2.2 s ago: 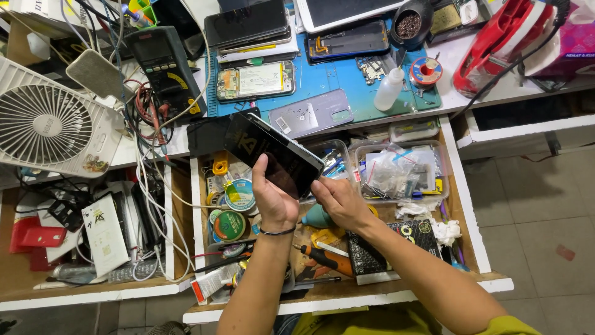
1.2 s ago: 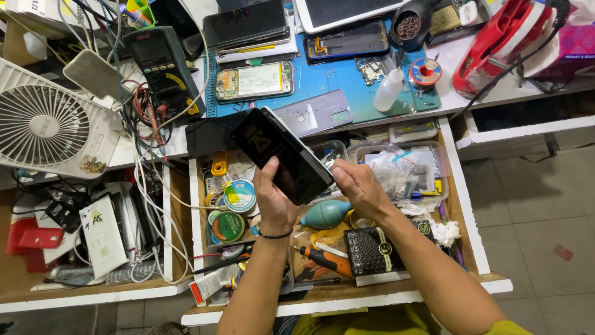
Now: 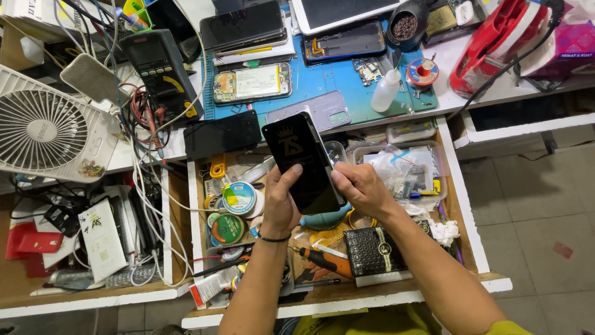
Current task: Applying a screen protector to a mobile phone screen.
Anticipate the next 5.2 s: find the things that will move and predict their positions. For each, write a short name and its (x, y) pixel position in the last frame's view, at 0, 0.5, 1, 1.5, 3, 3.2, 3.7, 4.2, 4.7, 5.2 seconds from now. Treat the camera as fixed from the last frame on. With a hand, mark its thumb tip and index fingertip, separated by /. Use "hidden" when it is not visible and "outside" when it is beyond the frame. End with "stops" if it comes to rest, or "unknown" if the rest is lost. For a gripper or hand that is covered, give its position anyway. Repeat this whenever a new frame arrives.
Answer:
opened smartphone with loose black logo-printed screen: (303, 163) (282, 156) (265, 156) (266, 158) (194, 209) (200, 205) (270, 175) (251, 179) (255, 174) (267, 155)
left hand: (298, 167)/(303, 158) (276, 160)/(279, 155) (257, 160)/(257, 146) (251, 160)/(263, 147) (192, 199)/(186, 198) (197, 194)/(194, 193) (255, 184)/(268, 188) (228, 176)/(247, 154) (242, 180)/(252, 179) (257, 159)/(261, 142)
right hand: (335, 171)/(343, 190) (330, 176)/(339, 192) (307, 198)/(309, 204) (301, 204)/(306, 211) (300, 218)/(306, 221) (302, 226)/(304, 224) (303, 245)/(304, 221) (296, 229)/(296, 215) (296, 218)/(297, 205) (298, 203)/(295, 199)

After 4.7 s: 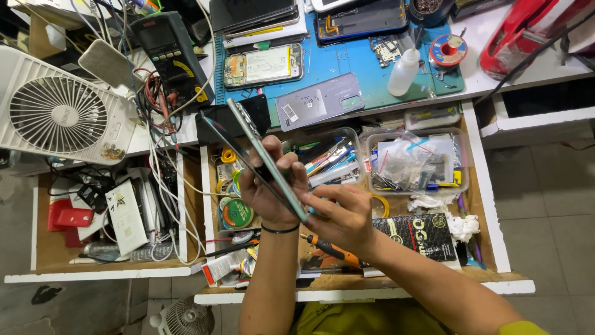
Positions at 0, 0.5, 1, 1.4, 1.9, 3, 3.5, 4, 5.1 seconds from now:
opened smartphone with loose black logo-printed screen: (260, 162) (273, 142) (274, 138) (274, 138) (280, 138) (292, 144) (321, 159) (324, 162) (321, 157)
left hand: (248, 168)/(258, 167) (263, 147)/(267, 130) (259, 142)/(264, 127) (260, 142)/(262, 127) (267, 148)/(266, 136) (282, 145)/(286, 137) (318, 156)/(321, 152) (321, 156)/(326, 156) (323, 150)/(327, 155)
right hand: (300, 208)/(301, 196) (305, 192)/(302, 188) (312, 187)/(308, 180) (313, 180)/(311, 183) (311, 186)/(322, 206) (339, 162)/(347, 182) (349, 153)/(357, 175) (357, 150)/(364, 173) (360, 141)/(346, 123)

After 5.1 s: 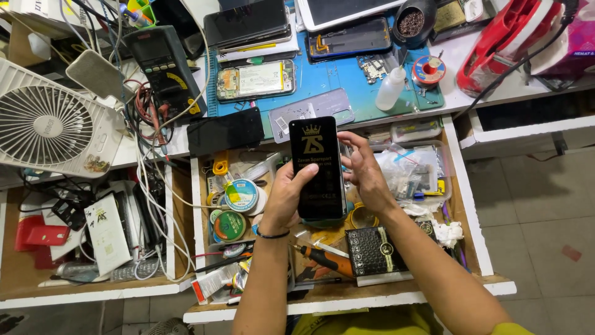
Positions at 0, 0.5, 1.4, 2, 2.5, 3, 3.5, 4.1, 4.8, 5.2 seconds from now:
opened smartphone with loose black logo-printed screen: (317, 167) (330, 175) (333, 174) (333, 176) (332, 177) (357, 155) (371, 150) (379, 146) (360, 163) (357, 166)
left hand: (319, 161)/(323, 166) (336, 172)/(335, 180) (321, 164)/(322, 179) (315, 162)/(321, 175) (313, 163)/(317, 173) (301, 159)/(304, 153) (348, 189)/(327, 208) (350, 187)/(331, 208) (340, 182)/(324, 202) (337, 179)/(325, 199)
right hand: (354, 153)/(339, 136) (337, 162)/(328, 165) (346, 154)/(333, 158) (347, 157)/(328, 155) (346, 160)/(327, 157) (374, 137)/(350, 133) (392, 132)/(365, 125) (402, 128)/(375, 125) (377, 141)/(358, 134) (373, 145)/(351, 139)

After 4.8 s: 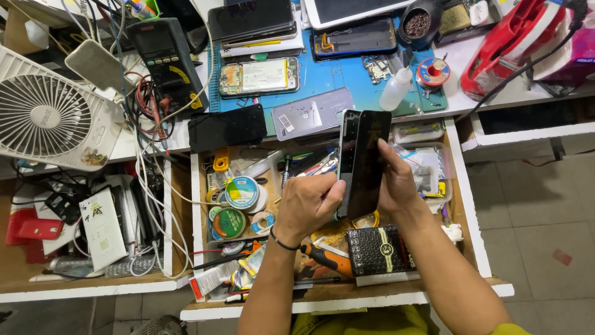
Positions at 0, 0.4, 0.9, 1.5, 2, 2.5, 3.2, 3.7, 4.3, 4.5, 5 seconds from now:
opened smartphone with loose black logo-printed screen: (362, 164) (359, 166) (345, 188) (345, 192) (344, 199) (346, 201) (341, 219) (340, 219) (345, 173) (344, 171) (336, 174)
left hand: (342, 182)/(326, 202) (339, 179)/(326, 199) (320, 171)/(308, 194) (311, 173)/(305, 190) (310, 174)/(297, 193) (307, 175)/(295, 195) (317, 187)/(297, 199) (312, 183)/(297, 200) (327, 177)/(324, 168) (332, 173)/(330, 169) (342, 172)/(342, 177)
right hand: (379, 142)/(360, 134) (375, 146)/(353, 140) (357, 163)/(341, 170) (352, 173)/(342, 184) (353, 182)/(342, 196) (355, 181)/(346, 196) (340, 206)/(337, 223) (341, 206)/(339, 221) (352, 151)/(339, 163) (352, 150)/(340, 161) (343, 162)/(331, 166)

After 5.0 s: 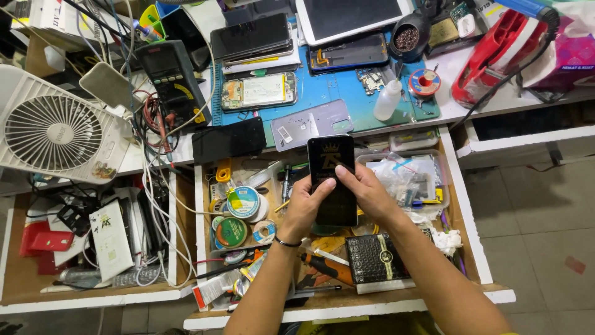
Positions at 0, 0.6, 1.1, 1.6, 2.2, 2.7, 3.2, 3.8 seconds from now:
opened smartphone with loose black logo-printed screen: (333, 181) (332, 190) (337, 198) (335, 197) (331, 193) (323, 184) (305, 170) (280, 161)
left hand: (338, 179)/(339, 183) (332, 186)/(331, 188) (342, 196)/(339, 198) (340, 195)/(338, 197) (336, 190)/(334, 193) (323, 180)/(323, 181) (301, 167)/(306, 163) (273, 163)/(276, 157)
right hand: (339, 169)/(328, 173) (367, 149)/(354, 147) (363, 155)/(377, 177) (366, 152)/(377, 176) (360, 156)/(368, 179) (359, 152)/(362, 178) (333, 175)/(339, 193) (327, 178)/(339, 198)

